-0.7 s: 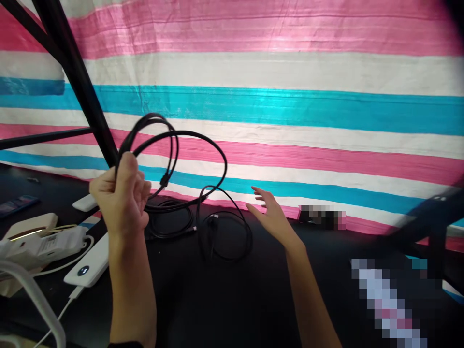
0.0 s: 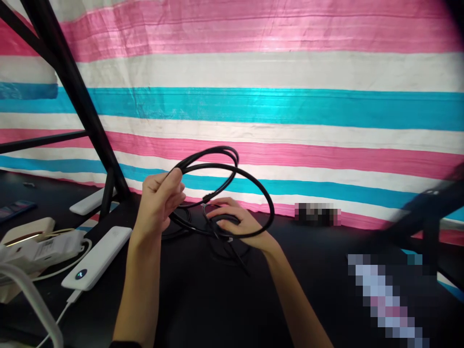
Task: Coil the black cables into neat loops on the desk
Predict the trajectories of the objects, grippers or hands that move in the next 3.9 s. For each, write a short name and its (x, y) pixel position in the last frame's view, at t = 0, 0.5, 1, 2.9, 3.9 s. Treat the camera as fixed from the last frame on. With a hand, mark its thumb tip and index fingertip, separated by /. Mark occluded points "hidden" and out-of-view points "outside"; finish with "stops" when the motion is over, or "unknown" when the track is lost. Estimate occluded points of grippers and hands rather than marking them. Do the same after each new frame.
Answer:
black cable with small silver plugs: (221, 189) (235, 201) (220, 195) (215, 212) (204, 198)
black cable with large silver plug: (228, 240) (234, 245) (233, 230) (229, 234) (230, 228)
left hand: (179, 166)/(163, 198) (196, 170)/(178, 199) (194, 165)/(173, 191) (178, 176)/(168, 197) (177, 166)/(169, 183)
right hand: (217, 222)/(208, 215) (206, 243)/(207, 236) (241, 192)/(236, 199) (226, 215)/(220, 207) (268, 194)/(262, 201)

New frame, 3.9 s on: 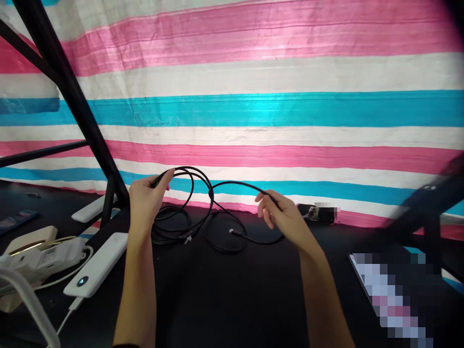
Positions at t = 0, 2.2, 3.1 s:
black cable with small silver plugs: (199, 201) (217, 212) (192, 213)
black cable with large silver plug: (225, 230) (232, 243) (217, 258)
left hand: (173, 171)/(165, 188) (175, 191)/(161, 215) (152, 188)/(144, 207)
right hand: (262, 195)/(256, 203) (219, 215)/(228, 221) (243, 240)/(241, 226)

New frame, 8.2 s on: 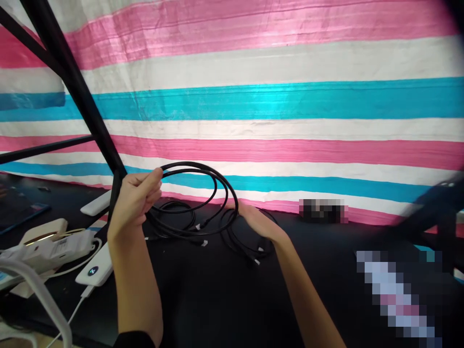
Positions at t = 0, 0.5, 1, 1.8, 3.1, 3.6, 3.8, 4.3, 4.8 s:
black cable with small silver plugs: (194, 199) hidden (256, 180) (286, 197) (165, 213) (170, 218) stops
black cable with large silver plug: (246, 234) (246, 234) (246, 234) (246, 234) (246, 234) (246, 234) (249, 231) (241, 233) (247, 215)
left hand: (163, 167)/(142, 196) (193, 157)/(188, 185) (248, 188)/(243, 194) (242, 188)/(233, 180) (171, 197)/(161, 208) (236, 217)/(226, 210) (235, 225)/(229, 210) (239, 214)/(238, 213) (230, 191)/(226, 200)
right hand: (238, 202)/(223, 206) (244, 186)/(240, 192) (273, 180)/(283, 202) (292, 182)/(292, 184) (253, 202)/(252, 204) (255, 231)/(261, 219) (260, 234)/(263, 215) (251, 217)/(254, 219) (256, 199)/(260, 202)

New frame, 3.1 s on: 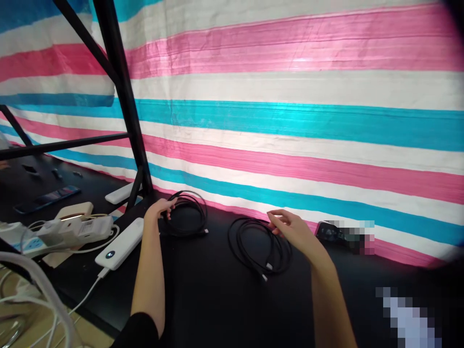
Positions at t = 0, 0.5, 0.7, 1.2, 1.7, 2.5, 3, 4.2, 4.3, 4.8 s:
black cable with large silver plug: (260, 246) (260, 246) (262, 243) (256, 243) (275, 224) (306, 225) hidden hidden (349, 211) (296, 197)
left hand: (187, 196)/(177, 206) (247, 226)/(238, 218) (245, 235)/(240, 219) (251, 224)/(250, 223) (248, 200)/(242, 208) (188, 159)/(192, 170) (238, 188)/(242, 180) (230, 183)/(218, 186) (219, 175)/(207, 177) (198, 161)/(193, 165)
right hand: (269, 214)/(266, 216) (266, 245)/(272, 234) (270, 249)/(275, 230) (263, 229)/(266, 232) (273, 211)/(276, 215) (345, 197)/(340, 204) (333, 200)/(331, 206) (324, 203)/(280, 212) (331, 200)/(293, 203) (313, 203)/(307, 193)

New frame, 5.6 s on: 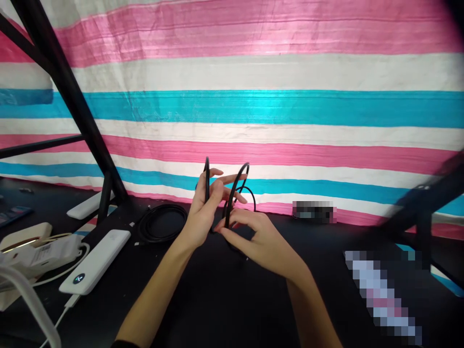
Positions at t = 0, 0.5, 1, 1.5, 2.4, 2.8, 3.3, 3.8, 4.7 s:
black cable with large silver plug: (232, 198) (237, 200) (233, 190) (251, 195) (267, 214) (260, 201) (259, 191) (243, 203) (256, 224)
left hand: (224, 181)/(225, 176) (155, 158)/(166, 152) (198, 171)/(202, 161) (218, 178)/(221, 184) (228, 185)/(244, 188) (97, 158)/(118, 173) (94, 165)/(114, 188) (150, 194)/(165, 235) (247, 224)/(246, 183)
right hand: (223, 229)/(220, 234) (316, 179)/(295, 180) (288, 190)/(272, 194) (312, 196)/(290, 205) (294, 188)/(284, 188) (396, 187)/(373, 195) (400, 192)/(357, 208) (284, 185)/(267, 174) (264, 205)/(244, 210)

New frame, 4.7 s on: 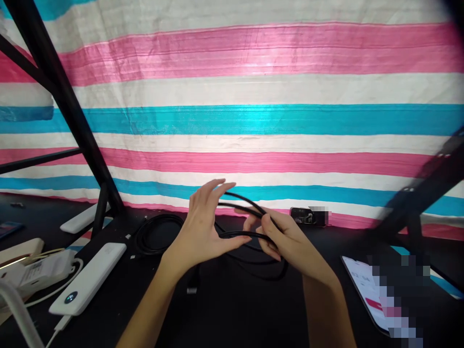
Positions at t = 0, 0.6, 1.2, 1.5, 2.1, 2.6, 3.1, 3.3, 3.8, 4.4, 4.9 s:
black cable with large silver plug: (250, 232) (236, 197) (249, 216) (236, 230) (220, 215) (244, 190) (232, 216) (237, 224) (240, 231) (264, 195) (259, 198)
left hand: (242, 233)/(239, 192) (207, 187)/(207, 189) (231, 199)/(225, 198) (233, 204)/(230, 209) (198, 181)/(204, 196) (222, 191)/(225, 205) (216, 191)/(212, 195) (227, 200)/(224, 193) (227, 203)/(230, 192) (227, 197)/(222, 196) (217, 189)/(181, 185)
right hand: (257, 213)/(239, 219) (267, 189)/(260, 203) (265, 197)/(264, 208) (246, 207)/(244, 207) (247, 201)/(264, 218) (283, 186)/(282, 216) (253, 201)/(248, 199) (247, 202)/(243, 192) (251, 201)/(247, 205) (305, 189)/(294, 201) (301, 204)/(290, 216)

